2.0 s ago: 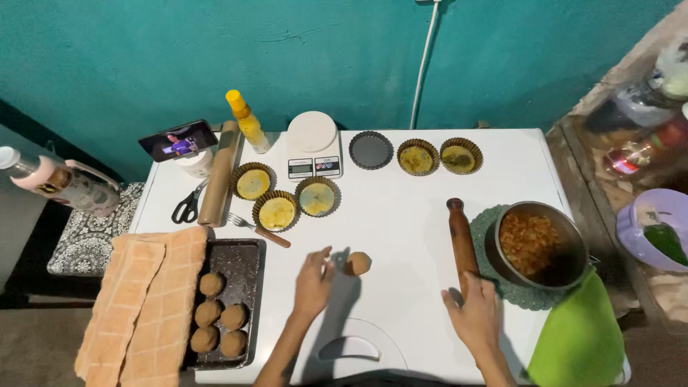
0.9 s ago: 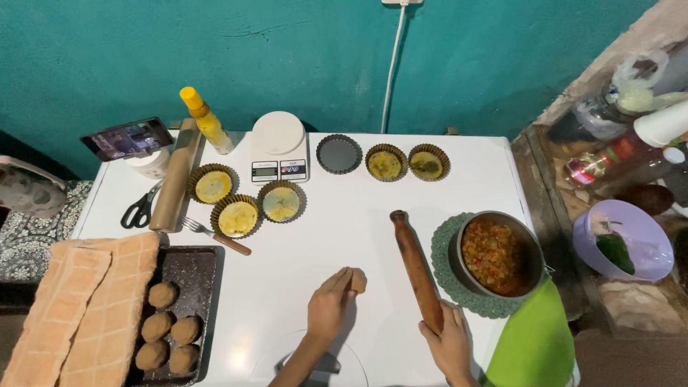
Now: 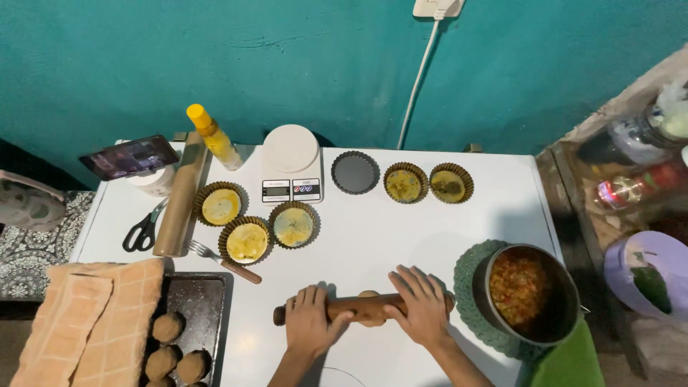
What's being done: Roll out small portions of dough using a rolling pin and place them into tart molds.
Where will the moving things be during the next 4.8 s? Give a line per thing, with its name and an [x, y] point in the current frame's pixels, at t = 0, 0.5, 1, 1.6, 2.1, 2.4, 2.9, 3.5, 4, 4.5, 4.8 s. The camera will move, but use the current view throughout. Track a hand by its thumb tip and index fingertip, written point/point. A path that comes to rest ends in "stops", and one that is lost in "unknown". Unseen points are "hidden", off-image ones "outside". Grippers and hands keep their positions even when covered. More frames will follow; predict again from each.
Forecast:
wooden rolling pin: [363, 307] [361, 291] [363, 275] [363, 324] [277, 320] [262, 317] [313, 309] [346, 289] [347, 301] [343, 282] [346, 291]
portion of brown dough: [371, 309] [365, 282] [368, 294] [368, 295] [369, 298] [363, 307] [349, 300] [353, 292] stops
left hand: [352, 311]/[327, 291] [328, 292]/[319, 273] [332, 248]/[317, 227] [330, 339]/[334, 312] [284, 364]/[264, 343] [287, 359]/[272, 335] [289, 344]/[279, 312] [321, 273]/[304, 268] [321, 308]/[308, 282] [322, 266]/[304, 238] [328, 291]/[316, 262]
right hand: [384, 305]/[392, 274] [389, 295]/[400, 262] [386, 251]/[402, 222] [396, 315]/[415, 278] [365, 282]/[370, 263] [363, 293]/[367, 288] [394, 313]/[414, 274] [381, 281]/[391, 248] [387, 307]/[393, 275] [382, 269]/[389, 238] [385, 293]/[394, 263]

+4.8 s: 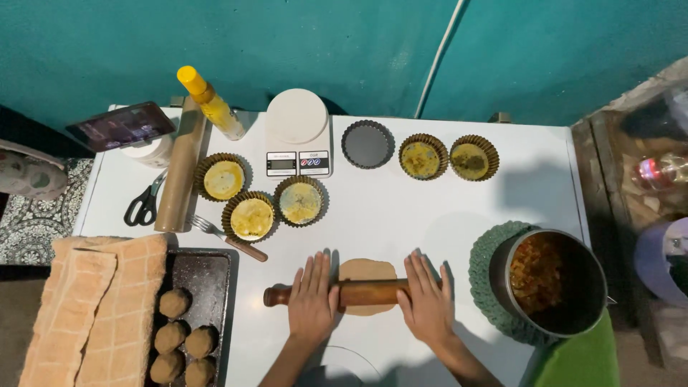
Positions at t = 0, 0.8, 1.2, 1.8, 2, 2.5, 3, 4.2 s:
wooden rolling pin: [357, 292] [362, 314] [339, 320] [283, 300] [277, 308] stops
portion of brown dough: [367, 287] [369, 291] [362, 299] [362, 287] [363, 288] [368, 303] [382, 323] [432, 216]
left hand: [337, 290]/[324, 258] [342, 342]/[333, 307] [325, 353]/[309, 321] [282, 339]/[250, 324] [324, 316]/[304, 286] [360, 285]/[357, 279] [368, 317]/[361, 312] [343, 316]/[350, 310]
right hand: [399, 294]/[411, 262] [402, 358]/[420, 309] [423, 313]/[450, 282] [365, 271]/[364, 253] [364, 270]/[366, 262] [374, 291]/[375, 270] [399, 316]/[397, 306] [449, 224]/[456, 217]

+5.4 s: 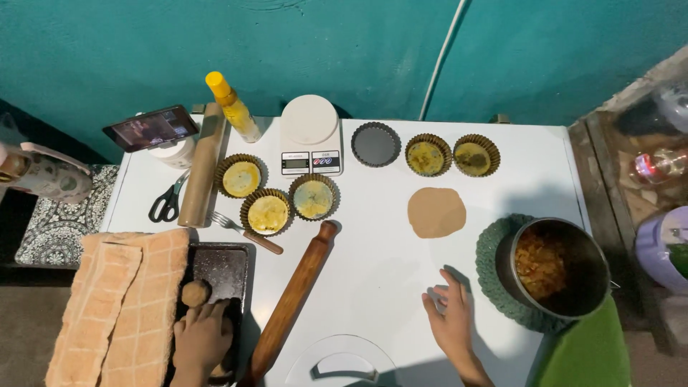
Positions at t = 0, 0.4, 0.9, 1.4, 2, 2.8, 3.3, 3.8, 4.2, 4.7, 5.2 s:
wooden rolling pin: [289, 302] [289, 302] [289, 302] [289, 304] [377, 299] [374, 292] [372, 256] [376, 307] [373, 314] [290, 286] [294, 288]
portion of brown dough: [218, 326] [210, 313] [380, 303] [384, 294] [381, 288] [376, 268] [376, 270] [380, 275] [378, 283] [376, 287] [369, 303]
left hand: [224, 325]/[225, 301] [227, 316]/[213, 300] [380, 298]/[370, 291] [296, 332]/[264, 319] [360, 307]/[345, 279] [342, 293]/[333, 266] [340, 237]/[333, 207] [341, 337]/[336, 307] [346, 333]/[342, 304] [296, 332]/[272, 316] [287, 344]/[262, 322]
right hand: [425, 298]/[441, 271] [420, 300]/[434, 276] [373, 318]/[378, 284] [393, 314]/[398, 272] [403, 312]/[412, 283] [396, 305]/[413, 267] [397, 235]/[407, 207] [396, 360]/[420, 317] [441, 294]/[459, 265] [373, 267]/[373, 250] [395, 301]/[395, 293]

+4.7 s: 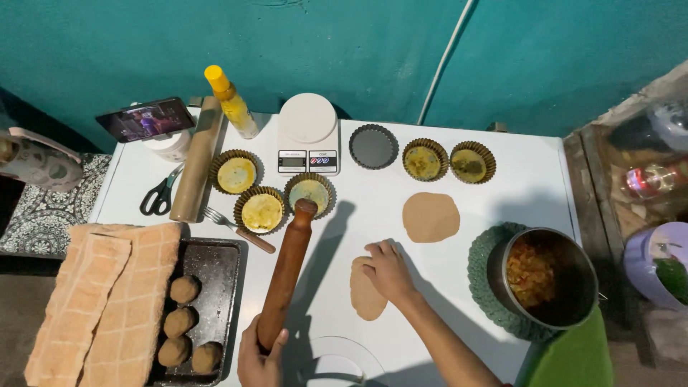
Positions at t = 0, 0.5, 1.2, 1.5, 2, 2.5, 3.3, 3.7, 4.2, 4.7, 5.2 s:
wooden rolling pin: [281, 285] [285, 289] [360, 302] [357, 277] [360, 292] [358, 267] [358, 265] [360, 302] [355, 305] [295, 286] [289, 280]
portion of brown dough: [368, 288] [360, 305] [368, 289] [364, 288] [368, 275] [366, 268] [364, 275] [366, 281] [368, 288] stops
left hand: [286, 331]/[262, 315] [276, 343]/[252, 320] [343, 313]/[326, 279] [331, 251]/[320, 242] [333, 289]/[326, 260] [334, 251]/[327, 223] [341, 239]/[328, 210] [343, 309]/[334, 278] [335, 328]/[329, 299] [299, 311]/[275, 291] [356, 269]/[353, 251]
right hand: [365, 268]/[365, 252] [386, 303]/[386, 295] [394, 315]/[405, 283] [394, 255]/[404, 226] [396, 302]/[408, 270] [390, 261]/[403, 229] [389, 246]/[403, 216] [394, 313]/[399, 286] [412, 302]/[434, 271] [385, 267]/[391, 259] [386, 273]/[392, 267]

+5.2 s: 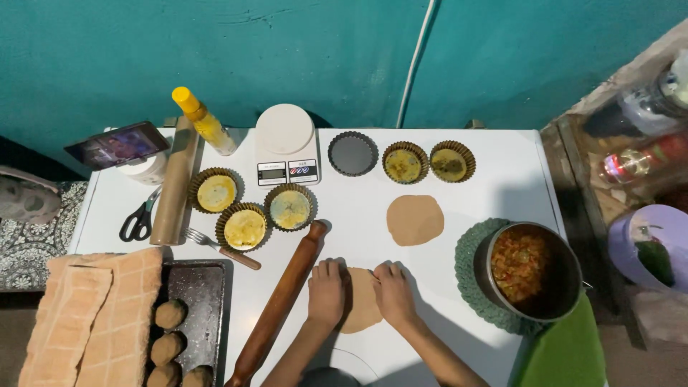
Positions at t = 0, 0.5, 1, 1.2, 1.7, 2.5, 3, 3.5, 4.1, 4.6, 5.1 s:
wooden rolling pin: [279, 304] [279, 304] [279, 304] [279, 304] [279, 304] [279, 304] [279, 304] [279, 304] [278, 301] [341, 307] [335, 287]
portion of brown dough: [357, 300] [353, 312] [423, 285] [436, 281] [424, 257] stops
portion of brown dough: [197, 378] [197, 378] [197, 378] [197, 378] [197, 378] [179, 372] [246, 320] [341, 301] [347, 295] [348, 294] [343, 287]
left hand: [342, 281]/[338, 263] [342, 295]/[337, 293] [406, 285]/[410, 274] [414, 269]/[418, 269] [346, 314]/[348, 302] [188, 367]/[160, 369] [249, 332]/[231, 316] [351, 320]/[350, 291] [272, 341]/[243, 330] [291, 334]/[294, 305] [302, 280]/[288, 252]
right hand: [373, 283]/[378, 277] [377, 304]/[373, 281] [442, 286]/[438, 282] [453, 267]/[446, 259] [437, 285]/[437, 262] [368, 336]/[362, 316] [365, 360]/[362, 339] [387, 358]/[386, 340] [342, 313]/[344, 284] [384, 312]/[380, 287] [362, 276]/[370, 250]

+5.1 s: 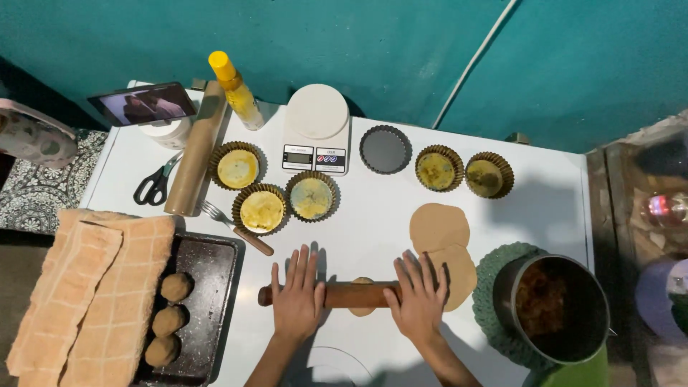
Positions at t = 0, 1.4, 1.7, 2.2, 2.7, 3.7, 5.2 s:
wooden rolling pin: [353, 295] [353, 294] [359, 268] [355, 320] [312, 339] [246, 281] [354, 313]
portion of brown dough: [362, 297] [360, 290] [361, 291] [364, 292] [362, 300] [359, 320] [359, 294]
left hand: [321, 284]/[311, 252] [330, 292]/[315, 256] [341, 235]/[326, 202] [309, 339]/[315, 303] [283, 376]/[264, 343] [247, 344]/[227, 330] [328, 314]/[318, 282]
right hand: [384, 290]/[397, 263] [382, 303]/[404, 266] [389, 253]/[412, 222] [379, 374]/[406, 332] [417, 273]/[416, 262] [380, 330]/[387, 315] [383, 336]/[413, 301]

